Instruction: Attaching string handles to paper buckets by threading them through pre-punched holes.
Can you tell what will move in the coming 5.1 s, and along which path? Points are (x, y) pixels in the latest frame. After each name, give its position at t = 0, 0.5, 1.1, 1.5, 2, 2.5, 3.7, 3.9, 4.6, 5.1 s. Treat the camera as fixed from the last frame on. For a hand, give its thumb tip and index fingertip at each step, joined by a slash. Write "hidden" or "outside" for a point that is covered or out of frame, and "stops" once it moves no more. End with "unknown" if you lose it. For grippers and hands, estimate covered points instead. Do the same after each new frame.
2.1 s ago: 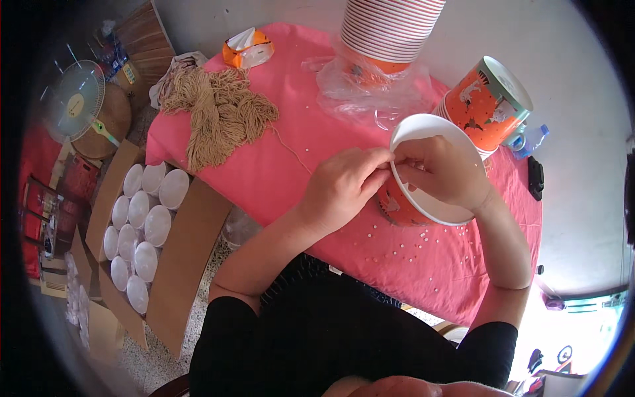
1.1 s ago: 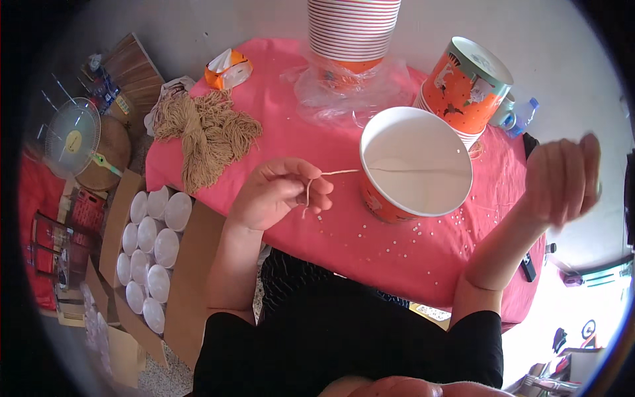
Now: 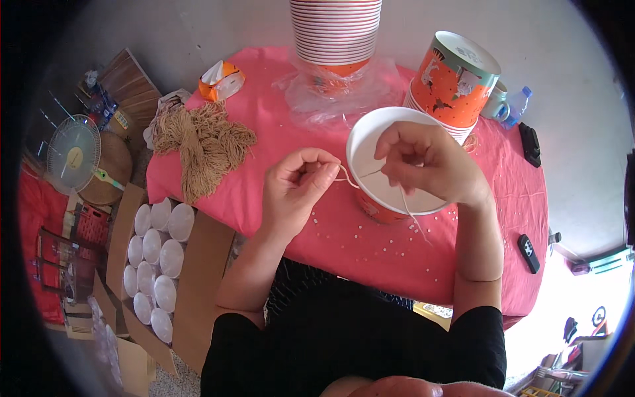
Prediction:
piece of tan twine: (375, 173) (361, 181) (367, 179) (375, 175) (378, 158) (365, 174) (369, 182) (369, 184) (360, 187) (361, 187)
left hand: (334, 167)/(335, 161) (330, 167)/(330, 157) (355, 178)/(353, 167) (344, 166)/(346, 160) (355, 176)/(356, 170) (346, 163)/(351, 160) (353, 180)/(357, 167) (359, 181)/(359, 168) (354, 184)/(353, 178) (355, 180)/(354, 174)
right hand: (388, 178)/(381, 170) (367, 188)/(363, 181) (375, 180)/(370, 175) (398, 177)/(386, 167) (385, 159)/(377, 146) (372, 174)/(372, 160) (370, 176)/(373, 166) (368, 179)/(370, 168) stops

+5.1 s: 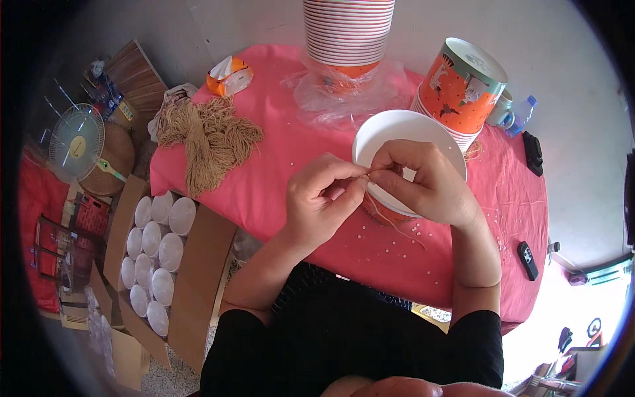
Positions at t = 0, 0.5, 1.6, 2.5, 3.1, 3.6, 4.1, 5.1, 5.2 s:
piece of tan twine: (368, 187) (363, 185) (369, 182) (369, 181) (374, 184) (373, 187) (366, 178) (379, 177) (377, 178)
left hand: (362, 179)/(362, 174) (354, 175)/(357, 170) (357, 175)/(359, 170) (349, 174)/(356, 163) (354, 175)/(357, 163) (356, 172)/(358, 162) (349, 164)/(350, 156) (348, 167)/(345, 158) (355, 173)/(353, 163)
right hand: (379, 178)/(377, 173) (376, 178)/(378, 169) (376, 176)/(378, 169) (375, 171)/(378, 163) (379, 170)/(384, 162) (378, 174)/(383, 163) (392, 164)/(396, 156) (386, 170)/(390, 159) (382, 174)/(387, 165)

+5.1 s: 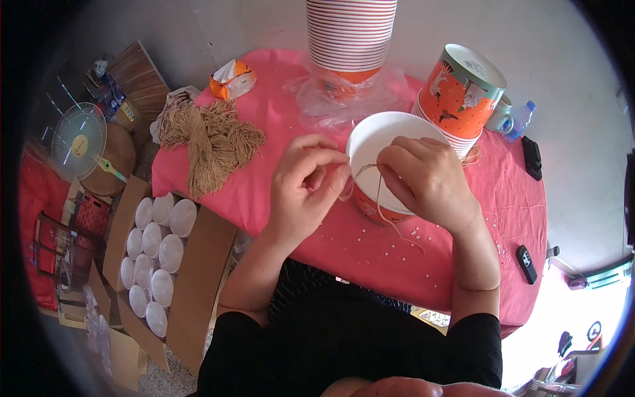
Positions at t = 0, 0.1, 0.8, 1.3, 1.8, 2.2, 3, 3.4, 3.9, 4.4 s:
piece of tan twine: (379, 181) (376, 182) (363, 176) (396, 159) (409, 161) (412, 151) (421, 135) (412, 137) (421, 158) (331, 164)
left hand: (348, 171)/(346, 162) (355, 176)/(353, 166) (351, 180)/(347, 173) (347, 176)/(347, 174) (350, 177)/(349, 173) (365, 210)/(371, 195) (321, 115)/(318, 108) (408, 224)/(421, 179) (351, 236)/(359, 231) (349, 216)/(350, 210)
right hand: (386, 174)/(390, 163) (382, 177)/(387, 169) (376, 185)/(377, 176) (415, 168)/(422, 154) (440, 153)/(454, 150) (437, 146)/(445, 143) (449, 158)/(444, 149) (450, 159)/(442, 147) (480, 112)/(472, 104) (391, 195)/(377, 168)

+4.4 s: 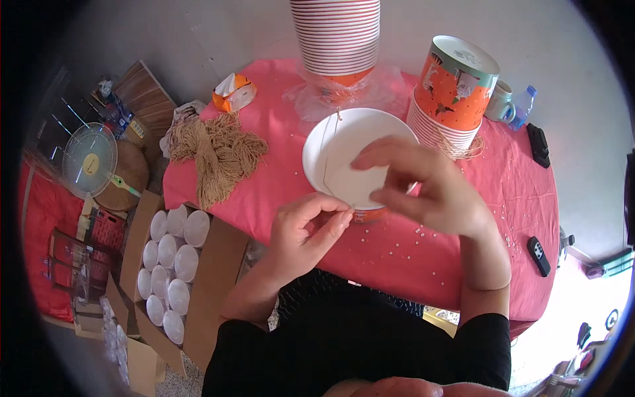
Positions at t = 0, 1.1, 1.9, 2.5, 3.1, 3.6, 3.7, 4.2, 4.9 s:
orange Halloween paper bucket: (359, 165) (378, 146) (381, 149) (383, 159) (381, 162) stops
piece of tan twine: (325, 167) (370, 153) (380, 154) (384, 152) (380, 154) (382, 179) (379, 177) stops
left hand: (346, 216)/(346, 210) (343, 218)/(353, 208) (345, 223)/(355, 212) (345, 198)/(349, 186) (338, 197)/(332, 191) (331, 178)/(333, 164) (344, 186)/(346, 175) (356, 193)/(360, 188) (353, 198)/(357, 192)
right hand: (384, 192)/(368, 167) (397, 206)/(398, 205) (393, 211)/(398, 209) (381, 221)/(381, 209) (376, 206)/(371, 195) (393, 184)/(388, 178) (388, 191)/(383, 185) (375, 177)/(372, 167) (394, 182)/(397, 175)

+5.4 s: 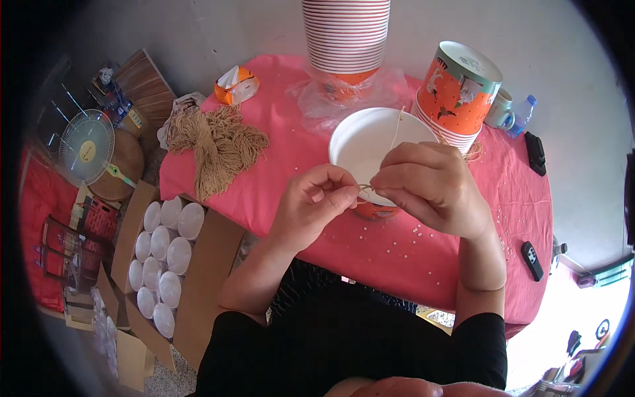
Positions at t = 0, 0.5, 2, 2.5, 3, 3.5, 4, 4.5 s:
piece of tan twine: (369, 186) (362, 187) (358, 189) (361, 187) (367, 179) (372, 178) (370, 179) (405, 162)
left hand: (350, 193)/(354, 189) (355, 197)/(358, 186) (339, 187)/(342, 185) (346, 195)/(349, 187) (350, 198)/(351, 195) (350, 185)/(352, 179) (355, 197)/(354, 191) (358, 202)/(359, 194)
right hand: (387, 194)/(385, 184) (370, 191)/(370, 182) (360, 194)/(358, 186) (368, 191)/(372, 182) (374, 182)/(378, 167) (381, 178)/(385, 166) (382, 191)/(384, 176) (447, 137)/(455, 133)

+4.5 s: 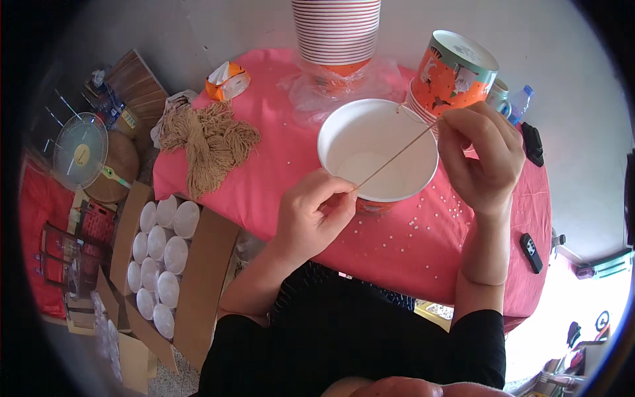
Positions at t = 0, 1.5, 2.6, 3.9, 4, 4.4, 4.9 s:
orange Halloween paper bucket: (377, 155) (418, 49) (456, 77) (440, 72) stops
piece of tan twine: (399, 154) hidden (452, 145) stops
left hand: (351, 195)/(352, 188) (324, 124)/(328, 122) (351, 150)/(352, 147) (356, 154)/(356, 151) (356, 155)/(357, 152) (364, 155)/(365, 152) unknown
right hand: (442, 126)/(450, 122) (481, 23)/(475, 21) (496, 65)/(492, 82) outside outside outside outside

